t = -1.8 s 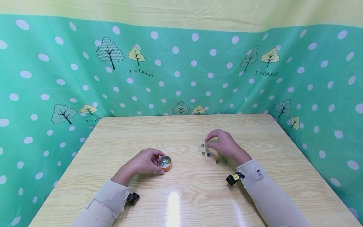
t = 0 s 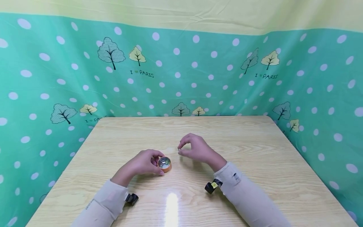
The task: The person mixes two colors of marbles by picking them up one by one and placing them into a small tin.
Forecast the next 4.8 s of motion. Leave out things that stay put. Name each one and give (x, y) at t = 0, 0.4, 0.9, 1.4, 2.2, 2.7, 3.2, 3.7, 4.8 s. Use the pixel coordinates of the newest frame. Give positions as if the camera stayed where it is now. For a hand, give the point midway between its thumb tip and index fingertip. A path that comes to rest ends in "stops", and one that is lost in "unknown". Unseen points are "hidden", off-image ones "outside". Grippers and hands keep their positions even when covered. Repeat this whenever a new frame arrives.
clear green glass marble: (179, 150) (175, 152) (170, 156) (167, 159) (165, 166) hidden hidden hidden hidden
right hand: (176, 152) (172, 154) (167, 158) (164, 161) (164, 161) (169, 155) (178, 148) (189, 140) (199, 146)

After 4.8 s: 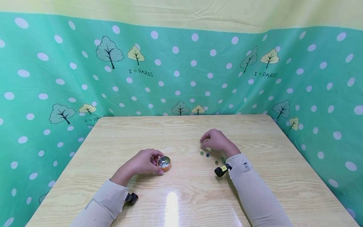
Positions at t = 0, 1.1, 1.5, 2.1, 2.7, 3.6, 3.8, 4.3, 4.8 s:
green glass marble: hidden (202, 144) (200, 141) (196, 137) (190, 142) (180, 149) (178, 151) (173, 155) (171, 158)
right hand: (199, 145) (200, 146) (199, 142) (195, 139) (188, 144) (178, 151) (176, 153) (171, 157) (168, 160)

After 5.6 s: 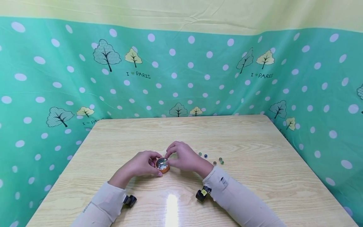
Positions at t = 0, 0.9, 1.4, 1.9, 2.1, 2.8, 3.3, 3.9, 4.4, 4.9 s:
right hand: (163, 164) (163, 163) (172, 162) (183, 161) (188, 162) (203, 162) (208, 164) (211, 165) stops

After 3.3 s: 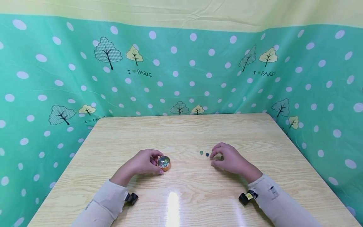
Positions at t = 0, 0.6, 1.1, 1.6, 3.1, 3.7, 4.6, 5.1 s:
dark amber glass marble: (216, 162) (216, 162) (217, 160) (216, 159) (195, 151) (183, 149) (168, 152) (165, 155)
right hand: (210, 162) (212, 163) (215, 163) (214, 162) (193, 153) (180, 152) (166, 155) (162, 158)

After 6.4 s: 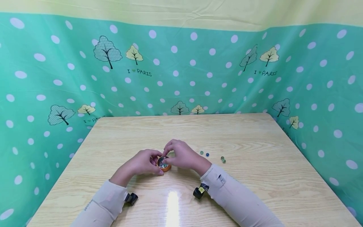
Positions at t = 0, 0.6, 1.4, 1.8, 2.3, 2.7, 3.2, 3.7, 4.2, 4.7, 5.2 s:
right hand: (160, 162) (161, 162) (170, 161) (177, 161) (187, 160) (195, 159) (208, 156) (214, 158) (219, 157) (221, 158) (222, 159)

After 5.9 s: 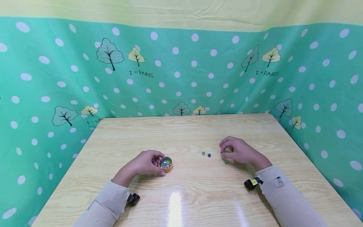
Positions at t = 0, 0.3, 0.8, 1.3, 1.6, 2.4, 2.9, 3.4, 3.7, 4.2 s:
green glass marble: (222, 154) (216, 152) (202, 152) (190, 150) (184, 148) (169, 158) (167, 159) (167, 166) hidden hidden
right hand: (220, 156) (215, 154) (201, 154) (189, 152) (182, 151) (166, 161) (164, 163) (164, 163) (167, 161) (177, 156)

